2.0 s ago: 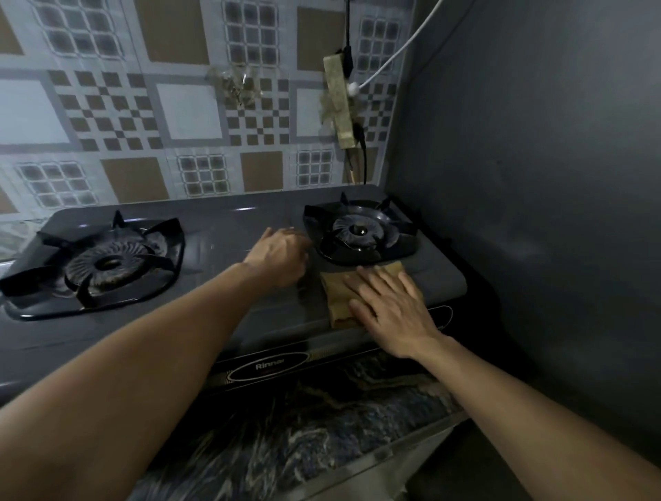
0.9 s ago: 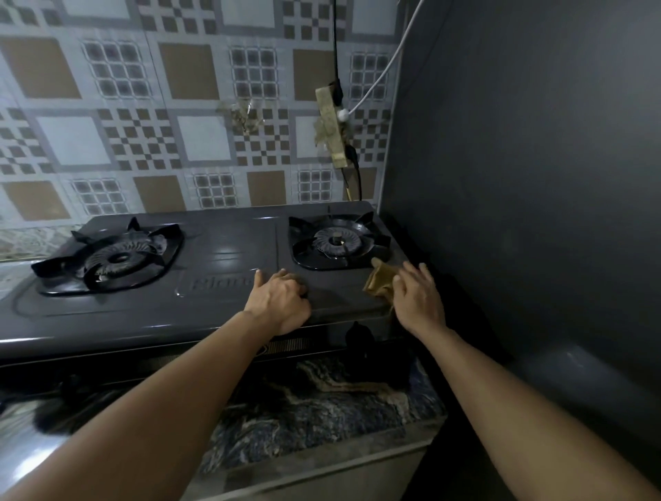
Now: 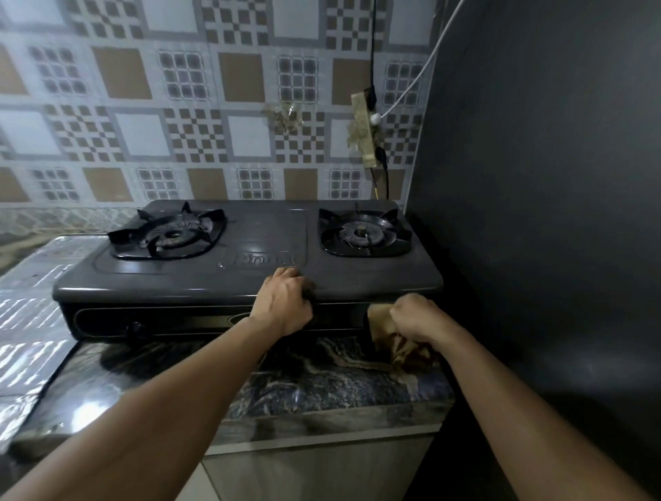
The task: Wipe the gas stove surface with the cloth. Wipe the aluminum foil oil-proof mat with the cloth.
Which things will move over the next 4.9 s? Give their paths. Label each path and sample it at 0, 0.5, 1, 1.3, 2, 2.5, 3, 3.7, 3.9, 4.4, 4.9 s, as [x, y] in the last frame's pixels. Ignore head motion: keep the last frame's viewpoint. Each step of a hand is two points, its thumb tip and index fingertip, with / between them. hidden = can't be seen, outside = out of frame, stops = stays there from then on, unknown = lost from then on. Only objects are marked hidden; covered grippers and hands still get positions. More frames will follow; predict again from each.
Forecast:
brown cloth: [395, 337] [313, 292] [190, 306] [105, 325] outside outside outside outside outside outside outside
aluminum foil mat: [31, 315] [31, 315] [31, 315] [31, 315] [31, 315] [31, 315] [31, 315] outside outside outside outside
left hand: [304, 299]/[312, 285] [286, 309]/[292, 302] [138, 267]/[151, 283] [42, 271]/[68, 272] outside outside outside outside outside outside outside
right hand: [394, 313]/[395, 321] [279, 269]/[290, 287] [178, 272]/[172, 296] [93, 280]/[67, 307] outside outside outside outside outside outside outside

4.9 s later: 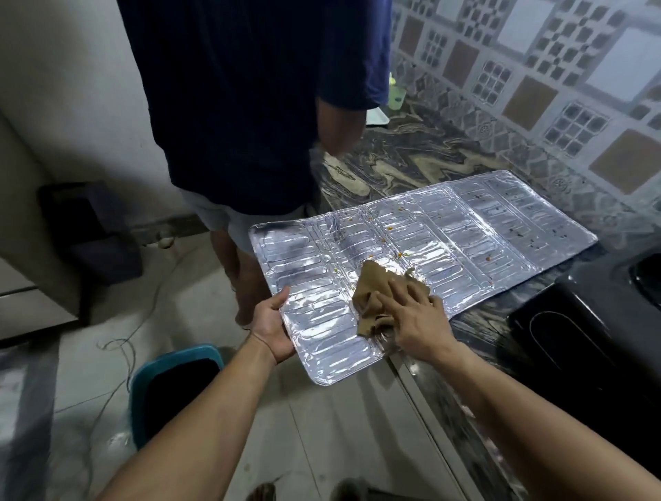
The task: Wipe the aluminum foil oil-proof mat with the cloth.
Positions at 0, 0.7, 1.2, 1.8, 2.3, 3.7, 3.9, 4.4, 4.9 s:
brown cloth: [378, 294] [363, 298] [335, 298] [320, 324] [330, 339] [413, 287] [403, 281] [415, 284] [427, 258]
aluminum foil mat: [413, 253] [415, 254] [421, 253] [427, 254] [425, 254] [439, 265] [440, 265] [439, 265] [441, 270]
left hand: [293, 289]/[320, 293] [296, 283]/[326, 288] [280, 262]/[327, 270] [272, 248]/[334, 261] [289, 247]/[336, 263] [320, 294]/[326, 294] [318, 295]/[325, 295] [314, 294]/[312, 299] [316, 289]/[318, 293]
right hand: [392, 324]/[376, 289] [374, 308]/[359, 284] [360, 310]/[334, 289] [356, 334]/[319, 314] [362, 353]/[329, 329] [432, 289]/[417, 274] [415, 290]/[404, 266] [436, 285]/[413, 276] [450, 250]/[426, 238]

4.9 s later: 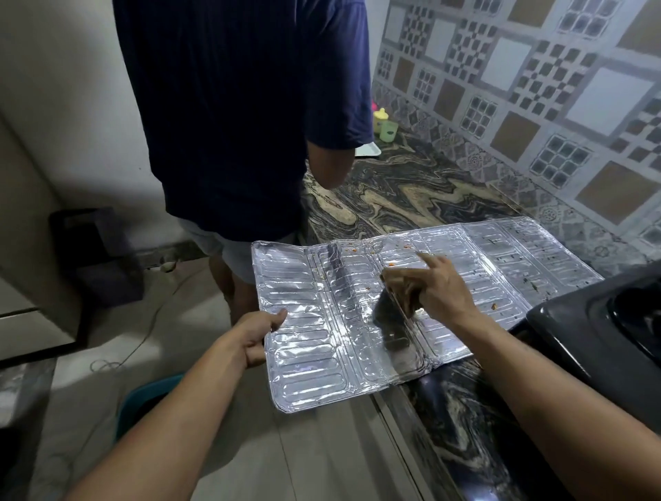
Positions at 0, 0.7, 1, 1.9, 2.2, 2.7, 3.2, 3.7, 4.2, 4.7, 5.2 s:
brown cloth: [403, 287] [390, 312] [385, 300] [343, 282] [344, 279] [343, 275] [351, 255] [330, 253] [297, 256] [334, 321] [316, 292]
aluminum foil mat: [421, 300] [427, 294] [427, 294] [410, 290] [408, 287] [400, 284] [401, 288] stops
left hand: [291, 317]/[295, 321] [290, 305]/[304, 311] [283, 299]/[295, 304] [279, 302]/[292, 302] [273, 279]/[278, 273] [272, 278]/[278, 275] [262, 280]/[274, 279] [266, 273]/[279, 273] [270, 274]/[282, 274] [263, 270]/[286, 276] [257, 266]/[288, 274]
right hand: [425, 279]/[403, 267] [390, 292]/[380, 276] [364, 304]/[371, 278] [328, 275]/[326, 259] [351, 245]/[343, 231] [346, 256]/[341, 240] [376, 227]/[369, 227] [329, 266]/[322, 256] [305, 262]/[295, 254] [319, 287]/[305, 288] [313, 279]/[312, 272]

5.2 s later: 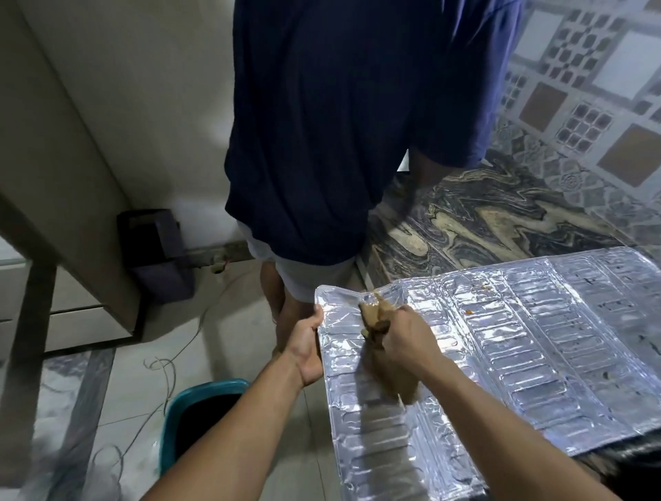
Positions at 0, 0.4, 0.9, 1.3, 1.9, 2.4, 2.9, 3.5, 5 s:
brown cloth: [384, 341] [339, 303] [404, 405] [401, 329] [406, 360] [427, 446] [460, 338] [470, 336] [429, 290]
aluminum foil mat: [501, 362] [498, 361] [511, 355] [504, 356] [511, 356] [513, 356] [521, 360] [515, 351] [522, 345]
left hand: [320, 307]/[355, 320] [315, 296]/[350, 302] [309, 285]/[357, 303] [336, 377]/[345, 368] [332, 338]/[360, 352] [343, 342]/[356, 349] [418, 368]/[409, 332] [461, 398]/[424, 325] [460, 391]/[428, 316]
right hand: [383, 327]/[380, 314] [344, 306]/[333, 291] [393, 363]/[367, 361] [401, 331]/[397, 312] [408, 369]/[402, 360] [425, 416]/[406, 411] [461, 369]/[460, 336] [477, 362]/[470, 329] [432, 307]/[426, 284]

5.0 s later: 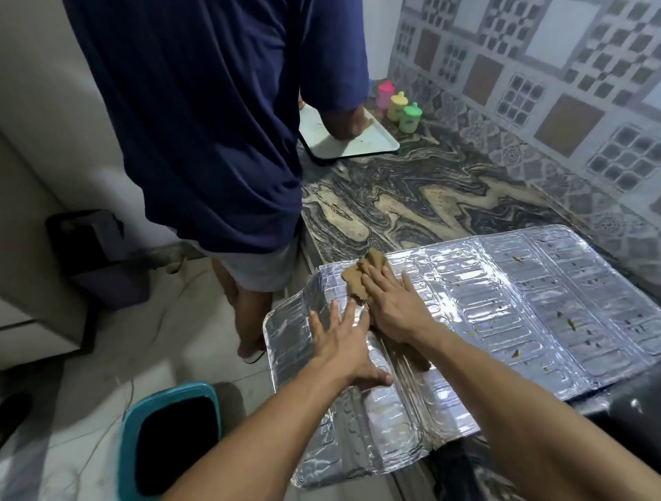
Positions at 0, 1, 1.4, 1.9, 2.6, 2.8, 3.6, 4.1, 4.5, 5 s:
brown cloth: [366, 277] [411, 262] [459, 276] [485, 312] [457, 308] [415, 300] [410, 312] [432, 318] [482, 313] [432, 282]
aluminum foil mat: [454, 325] [466, 331] [451, 337] [440, 324] [421, 313] [426, 317] [425, 306] [410, 315] stops
left hand: [394, 378]/[365, 304] [394, 378]/[365, 300] [395, 376]/[365, 300] [396, 370]/[365, 296] [393, 357]/[361, 287] [394, 356]/[362, 287] [404, 363]/[372, 293] [397, 362]/[367, 282] [393, 372]/[364, 288] [395, 370]/[352, 274]
right hand: [369, 294]/[364, 270] [405, 277]/[409, 254] [448, 283]/[452, 268] [460, 333]/[481, 298] [457, 326]/[455, 299] [408, 308]/[407, 284] [412, 340]/[410, 303] [411, 344]/[429, 305] [461, 334]/[494, 296] [426, 304]/[432, 273]

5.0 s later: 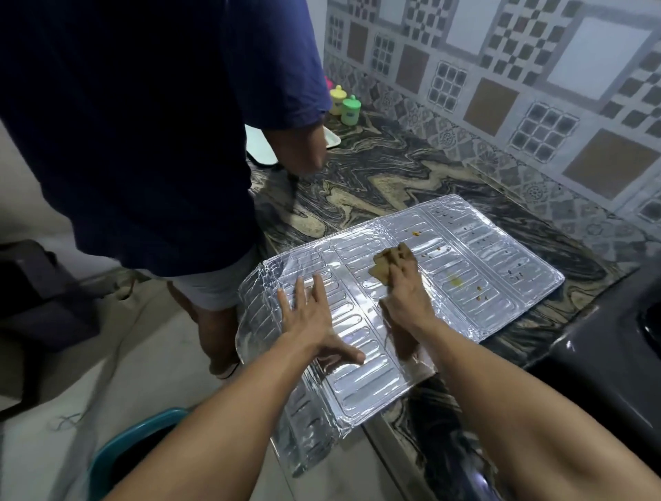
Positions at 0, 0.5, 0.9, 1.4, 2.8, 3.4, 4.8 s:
brown cloth: [390, 267] [380, 256] [416, 268] [401, 275] [434, 277] [469, 285] [376, 248]
aluminum foil mat: [372, 305] [368, 306] [367, 308] [360, 307] [361, 318] [354, 314] [368, 315]
left hand: [367, 356]/[313, 270] [364, 355]/[307, 274] [377, 333]/[324, 267] [380, 342]/[348, 279] [373, 362]/[339, 281] [382, 347]/[342, 283] [361, 321]/[332, 248]
right hand: [388, 289]/[390, 258] [383, 270]/[378, 251] [419, 253]/[407, 236] [400, 284]/[389, 279] [415, 287]/[423, 264] [434, 288]/[460, 273] [376, 274]/[366, 246]

